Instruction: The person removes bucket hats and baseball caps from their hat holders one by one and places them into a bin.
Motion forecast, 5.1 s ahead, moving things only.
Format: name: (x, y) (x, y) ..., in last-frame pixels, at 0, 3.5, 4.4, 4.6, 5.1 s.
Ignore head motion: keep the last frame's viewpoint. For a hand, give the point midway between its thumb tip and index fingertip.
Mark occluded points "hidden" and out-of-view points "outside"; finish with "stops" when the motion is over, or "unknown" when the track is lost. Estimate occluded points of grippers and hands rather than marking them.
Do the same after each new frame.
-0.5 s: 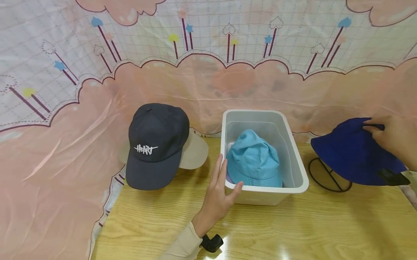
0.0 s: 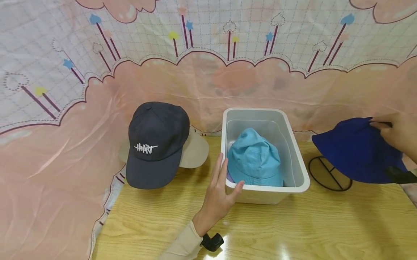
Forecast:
dark blue bucket hat: (358, 151) (364, 115) (323, 118) (314, 118) (292, 121)
right hand: (372, 121) (397, 66) (346, 72) (335, 73) (306, 79)

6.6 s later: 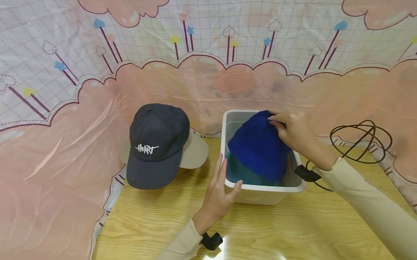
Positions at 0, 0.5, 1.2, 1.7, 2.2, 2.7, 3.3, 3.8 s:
dark blue bucket hat: (259, 146) (254, 156) (268, 152) stops
left hand: (229, 169) (230, 169) (230, 170) (217, 163) (197, 153) (174, 134) (154, 110) (157, 114)
right hand: (265, 120) (255, 140) (267, 151) (279, 169) (286, 168) (287, 170) stops

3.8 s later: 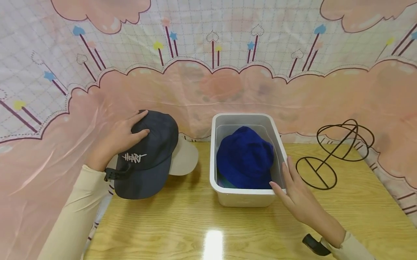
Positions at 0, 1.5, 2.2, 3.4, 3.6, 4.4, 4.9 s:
navy HEART baseball cap: (147, 153) (146, 142) (168, 127) (230, 122) (236, 123) (253, 135) (254, 150)
left hand: (144, 121) (134, 108) (156, 87) (226, 77) (233, 79) (254, 97) (250, 117)

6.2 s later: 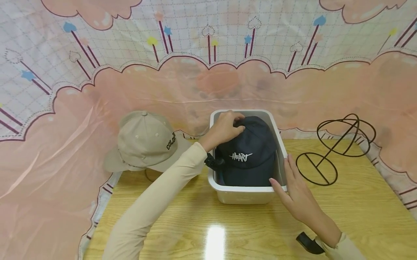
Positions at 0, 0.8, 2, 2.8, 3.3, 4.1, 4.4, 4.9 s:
left hand: (241, 123) (216, 112) (169, 108) (150, 120) (146, 120) (144, 115) (142, 111) (140, 107)

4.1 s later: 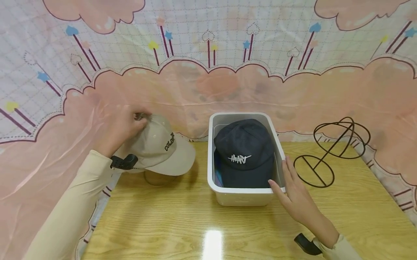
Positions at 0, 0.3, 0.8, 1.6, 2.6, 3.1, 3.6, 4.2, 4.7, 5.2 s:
beige COLORADO baseball cap: (158, 144) (159, 142) (157, 139) (157, 132) (163, 125) (175, 122) (198, 120) (224, 119) (240, 122) (245, 124)
left hand: (144, 117) (142, 114) (141, 109) (140, 101) (149, 88) (162, 83) (186, 79) (217, 77) (235, 82) (244, 88)

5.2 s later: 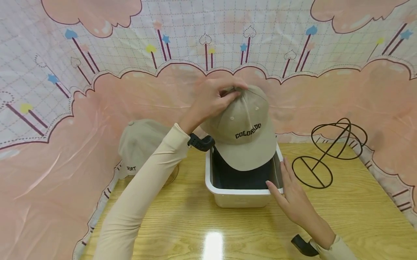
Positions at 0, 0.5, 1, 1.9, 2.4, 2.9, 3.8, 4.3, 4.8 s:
beige COLORADO baseball cap: (240, 127) (245, 137) (245, 151) stops
left hand: (240, 91) (245, 102) (244, 118) (234, 124) (225, 121) (204, 114) (167, 110) (148, 111) (136, 116)

